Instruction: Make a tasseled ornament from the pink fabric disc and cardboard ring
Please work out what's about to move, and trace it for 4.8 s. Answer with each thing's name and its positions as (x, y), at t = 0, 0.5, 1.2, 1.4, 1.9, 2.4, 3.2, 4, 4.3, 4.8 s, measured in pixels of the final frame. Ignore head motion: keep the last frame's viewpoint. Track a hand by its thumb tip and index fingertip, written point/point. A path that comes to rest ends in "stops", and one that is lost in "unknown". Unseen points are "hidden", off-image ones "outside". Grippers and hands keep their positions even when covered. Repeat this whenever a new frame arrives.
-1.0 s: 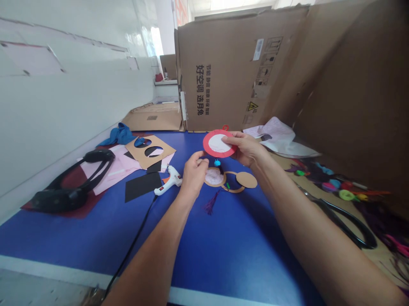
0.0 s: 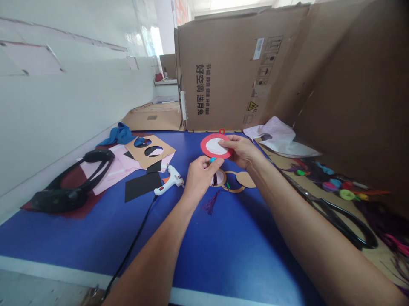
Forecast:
red-rimmed round ornament with blue bead and tassel: (217, 146) (216, 147) (217, 146) (218, 146) (219, 144) (218, 145) (219, 147) (233, 142) (231, 147) (231, 147)
small pink bead: hidden (209, 176) (209, 171) (210, 172) (208, 171) (207, 171) hidden (201, 170) (201, 174) (203, 173)
left hand: (223, 157)/(216, 167) (216, 150)/(215, 166) (211, 147)/(217, 165) (209, 147)/(217, 165) (211, 151)/(219, 164) (211, 153)/(218, 164) (224, 164)/(216, 164) (202, 163)/(203, 161) (205, 171)/(203, 160) (209, 166)/(208, 164)
right hand: (218, 143)/(223, 140) (217, 143)/(221, 140) (218, 143)/(222, 140) (218, 143)/(223, 140) (220, 141)/(224, 138) (220, 142)/(223, 139) (218, 144)/(223, 141) (232, 139)/(237, 135) (241, 143)/(246, 133) (230, 191)/(225, 189)

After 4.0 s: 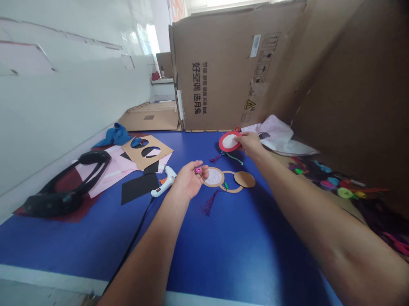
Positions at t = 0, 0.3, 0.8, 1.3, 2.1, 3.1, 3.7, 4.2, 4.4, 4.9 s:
purple tassel: (209, 205) (209, 205) (209, 205) (210, 204) (229, 187) (232, 184) (231, 189) (236, 195) (238, 192) (239, 191)
small pink bead: (198, 171) (199, 174) (200, 174) (199, 174) hidden (214, 176) (213, 176) stops
left hand: (199, 164)/(200, 162) (202, 172)/(200, 160) (206, 167)/(205, 164) (208, 167)/(206, 164) (231, 175)/(226, 178) (232, 179)/(229, 176) (229, 172)/(222, 173) (224, 172)/(220, 172) (218, 166)/(219, 167) (214, 169)/(215, 163)
right hand: (229, 138)/(234, 134) (238, 142)/(244, 132) (228, 191)/(223, 190) (225, 185)/(223, 188) (236, 162)/(233, 165) (227, 174)/(230, 179) (222, 178)/(224, 168) (222, 176)/(225, 180) (225, 174)/(228, 179) (228, 170)/(231, 177)

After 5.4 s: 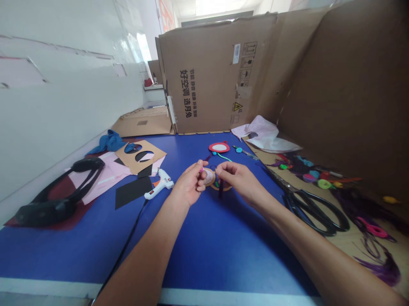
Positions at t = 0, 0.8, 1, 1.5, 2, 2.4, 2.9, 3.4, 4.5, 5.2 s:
purple tassel: (220, 190) (223, 190) (223, 189) (215, 175) hidden hidden hidden hidden (225, 194) (224, 192)
left hand: (205, 159)/(206, 165) (214, 170)/(213, 169) (212, 171)/(211, 173) (209, 170)/(209, 172) (212, 170)/(210, 174) (205, 165)/(207, 166) (206, 166)/(207, 165) (211, 165)/(209, 164) (211, 167)/(208, 173) (215, 174)/(215, 167)
right hand: (214, 169)/(218, 175) (214, 170)/(218, 175) (213, 173)/(216, 177) (212, 177)/(210, 173) (216, 176)/(213, 177) (218, 172)/(216, 176) stops

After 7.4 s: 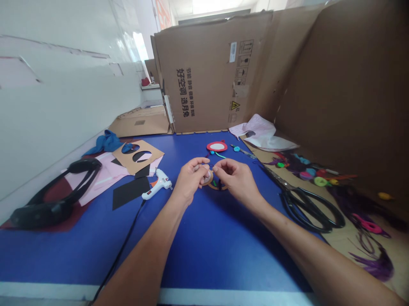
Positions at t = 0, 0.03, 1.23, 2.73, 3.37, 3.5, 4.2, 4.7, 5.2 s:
purple tassel: (220, 185) (220, 185) (218, 190) (219, 193) (214, 194) (209, 190) (209, 188) (213, 184) (212, 184)
small pink bead: hidden hidden hidden hidden (190, 180) (192, 180) (201, 167) (205, 167) (207, 169)
left hand: (211, 167)/(210, 163) (211, 167)/(210, 163) (211, 172)/(214, 169) (211, 171)/(212, 171) (193, 160)/(199, 162) (192, 166)/(197, 165) (202, 169)/(200, 162) (204, 166)/(203, 162) (206, 169)/(206, 164)
right hand: (213, 167)/(215, 173) (213, 167)/(215, 173) (210, 172)/(214, 175) (211, 172)/(216, 176) (207, 175)/(211, 179) (204, 177)/(208, 184) (207, 173)/(210, 180) (210, 171)/(215, 176) (210, 171)/(213, 176)

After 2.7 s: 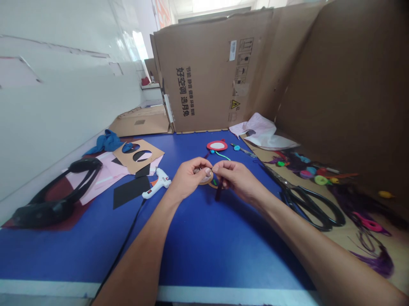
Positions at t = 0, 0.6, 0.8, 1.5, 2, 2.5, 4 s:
purple tassel: (219, 191) (213, 192) (209, 188) (208, 186) (212, 183) stops
small pink bead: hidden (190, 179) (192, 179) (201, 166) (205, 166) (206, 168) hidden
left hand: (211, 170)/(212, 170) (193, 159)/(199, 161) (192, 165)/(197, 164) (201, 167)/(200, 161) (204, 165)/(203, 161) (206, 168)/(206, 163) (212, 172)/(213, 172)
right hand: (211, 171)/(215, 174) (207, 174)/(211, 178) (203, 176)/(208, 183) (207, 172)/(210, 179) (210, 170)/(215, 175) stops

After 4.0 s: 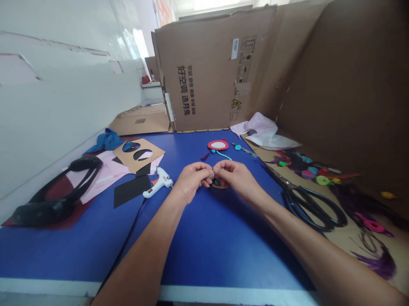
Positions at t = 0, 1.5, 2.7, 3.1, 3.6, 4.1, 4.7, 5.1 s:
left hand: (213, 172)/(214, 172) (206, 168)/(205, 169) (206, 169)/(205, 170) (208, 171)/(208, 170) (209, 168)/(208, 170) (211, 171)/(213, 168) (211, 171)/(212, 170) (210, 169)/(211, 166)

